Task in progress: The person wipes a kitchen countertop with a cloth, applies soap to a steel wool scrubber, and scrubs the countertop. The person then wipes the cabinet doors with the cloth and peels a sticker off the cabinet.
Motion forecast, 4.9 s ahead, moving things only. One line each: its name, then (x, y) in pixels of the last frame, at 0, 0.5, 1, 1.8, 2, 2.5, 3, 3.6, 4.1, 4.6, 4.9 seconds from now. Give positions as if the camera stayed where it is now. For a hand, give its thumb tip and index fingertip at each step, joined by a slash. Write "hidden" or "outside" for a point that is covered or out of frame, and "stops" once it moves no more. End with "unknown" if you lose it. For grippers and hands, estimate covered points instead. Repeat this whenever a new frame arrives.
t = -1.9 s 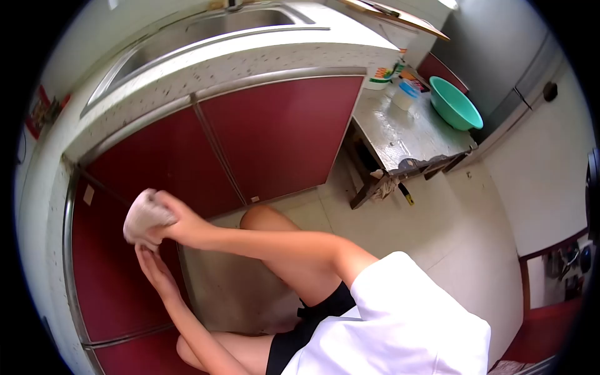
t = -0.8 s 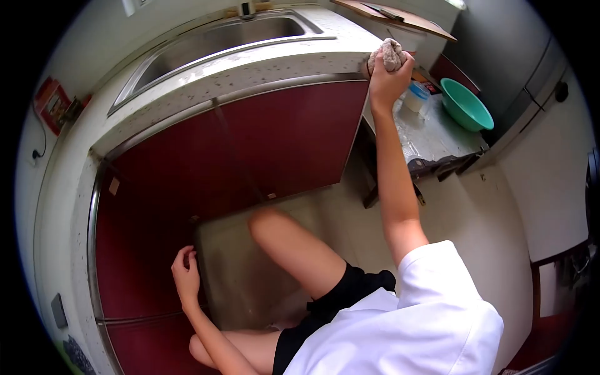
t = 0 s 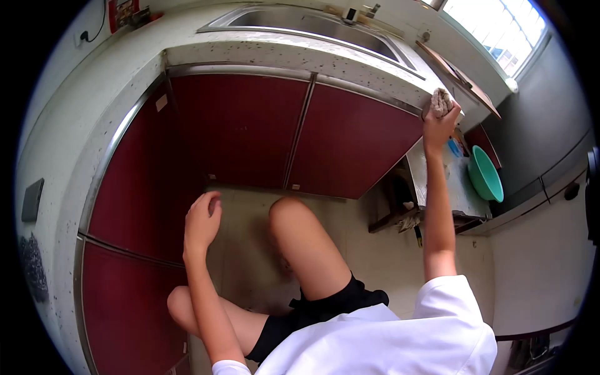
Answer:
beige cleaning cloth: (441, 102) (237, 53) (320, 60) (161, 65) (172, 82) (157, 67) (160, 63) (188, 58) (274, 68) (185, 96) (274, 56)
left hand: (217, 203)/(217, 195) (248, 211)/(252, 201) (225, 222)/(222, 212) (223, 221)/(221, 214) (218, 216)/(218, 211) (213, 213)/(210, 205) (221, 215)/(218, 201) (218, 218)/(220, 205) (200, 235)/(198, 223) (205, 239)/(202, 227) (204, 239)/(199, 228)
right hand: (429, 97)/(444, 97) (242, 58)/(244, 42) (322, 71)/(331, 55) (167, 65)/(161, 52) (181, 80)/(166, 75) (164, 64)/(158, 49) (172, 66)/(162, 51) (181, 73)/(171, 63) (283, 80)/(257, 67) (197, 100)/(180, 92) (279, 61)/(257, 44)

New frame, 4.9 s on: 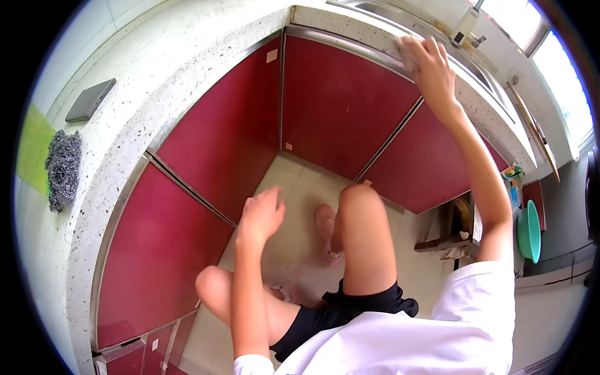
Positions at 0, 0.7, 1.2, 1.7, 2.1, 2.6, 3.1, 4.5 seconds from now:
beige cleaning cloth: (411, 54) (290, 16) (192, 82) (295, 22) (159, 118) (93, 342) (83, 266) hidden
left hand: (281, 203)/(277, 190) (295, 212)/(292, 202) (295, 225)/(291, 214) (269, 241)/(263, 232) (253, 262)/(248, 259) (258, 268)/(255, 266) (229, 289)/(225, 280) (140, 370)/(116, 363)
right hand: (411, 61)/(399, 37) (287, 20)/(299, 7) (182, 89)/(185, 64) (295, 13)/(302, 5) (143, 140)/(142, 104) (114, 362)/(93, 370) (87, 296)/(58, 294) unknown

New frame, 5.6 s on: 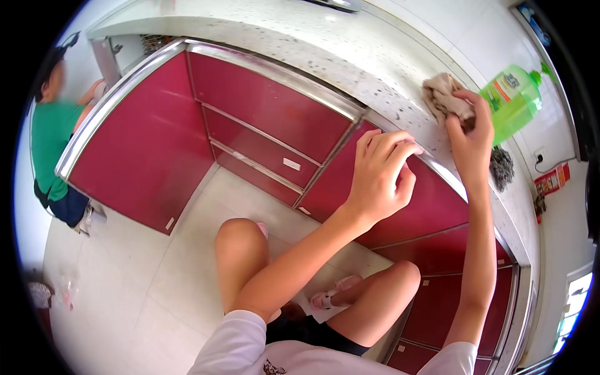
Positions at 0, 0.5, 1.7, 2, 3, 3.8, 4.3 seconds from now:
beige cleaning cloth: (446, 99) (352, 64) (374, 97) (314, 67) (366, 89) (262, 42) (235, 45)
left hand: (401, 163)/(415, 148) (267, 112)/(272, 110) (243, 118)/(246, 115) (233, 113)/(233, 110) (225, 104)/(228, 99) (225, 107)/(230, 102) (218, 111)/(218, 108)
right hand: (451, 116)/(455, 94) (352, 84)/(324, 58) (372, 116)/(360, 104) (301, 82)/(292, 72) (377, 103)/(351, 78) (244, 55)/(229, 41) (233, 62)/(220, 52)

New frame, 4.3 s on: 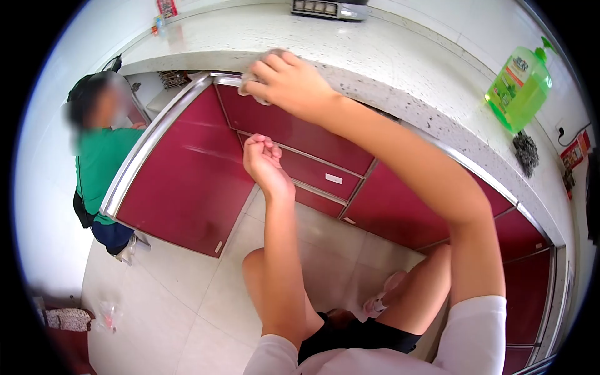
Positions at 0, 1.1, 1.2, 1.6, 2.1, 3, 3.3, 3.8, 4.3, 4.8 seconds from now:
beige cleaning cloth: (262, 75) (482, 119) (495, 94) (484, 109) (484, 109) hidden hidden hidden hidden hidden
steel wool scrubber: (526, 153) (526, 153) (526, 153) (522, 153) (420, 214) (396, 210) (391, 217) (402, 218) stops
left hand: (261, 141)/(260, 138) (369, 135)/(376, 133) (375, 139)/(383, 137) (377, 140)/(384, 139) (368, 158)/(374, 153) (392, 210)/(392, 208) (383, 200)/(383, 195) (391, 219)/(398, 215) (388, 216)/(394, 212) (392, 219)/(399, 218)
right hand: (266, 93)/(252, 86) (504, 122)/(507, 101) (512, 94)/(517, 77) (520, 149)/(525, 136) (424, 218)/(429, 192) (398, 209)/(399, 186) (390, 220)/(393, 194) (398, 227)/(406, 199) stops

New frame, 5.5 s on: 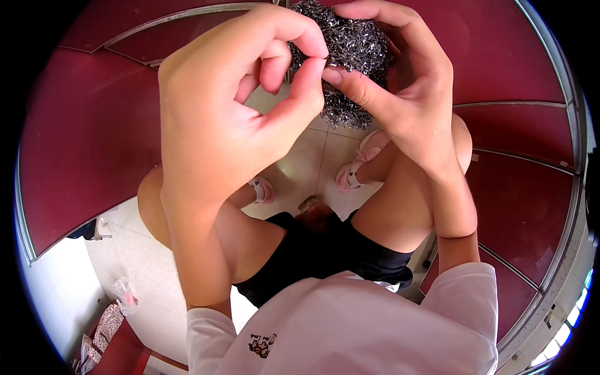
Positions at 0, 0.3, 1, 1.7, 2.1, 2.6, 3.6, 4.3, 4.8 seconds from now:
steel wool scrubber: (349, 60) (351, 61) (348, 61) (360, 48) (361, 46) (364, 47) (373, 46) (399, 55) (373, 53)
left hand: (296, 59)/(308, 41) (301, 63)/(314, 47) (291, 60)/(299, 46) (288, 56)/(302, 40) (281, 56)/(298, 42) (304, 68)/(314, 51) (289, 113)/(304, 84) (299, 38)/(298, 0) (305, 31)/outside

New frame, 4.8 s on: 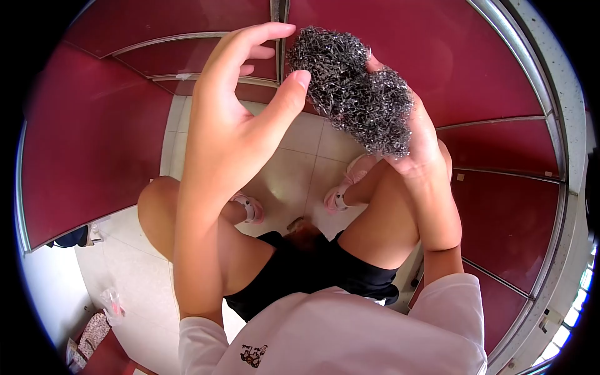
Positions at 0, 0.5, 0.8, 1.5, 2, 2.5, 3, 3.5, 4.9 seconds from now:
steel wool scrubber: (352, 90) (356, 88) (356, 91) (359, 95) (330, 102) (320, 101) (322, 98) (318, 95) hidden
left hand: (297, 75)/(291, 29) (302, 74)/(289, 45) (312, 77)/(297, 46) (321, 78)/(299, 49) (317, 61)/(294, 51) (296, 53)/(291, 51) (296, 49)/(295, 49) (289, 47)/(284, 41) (186, 51)/(189, 43)
right hand: (372, 51)/(330, 52) (379, 51)/(324, 48) (385, 62)/(326, 51) (375, 54)/(322, 54) (359, 89)/(340, 60) (340, 107)/(335, 65) unknown

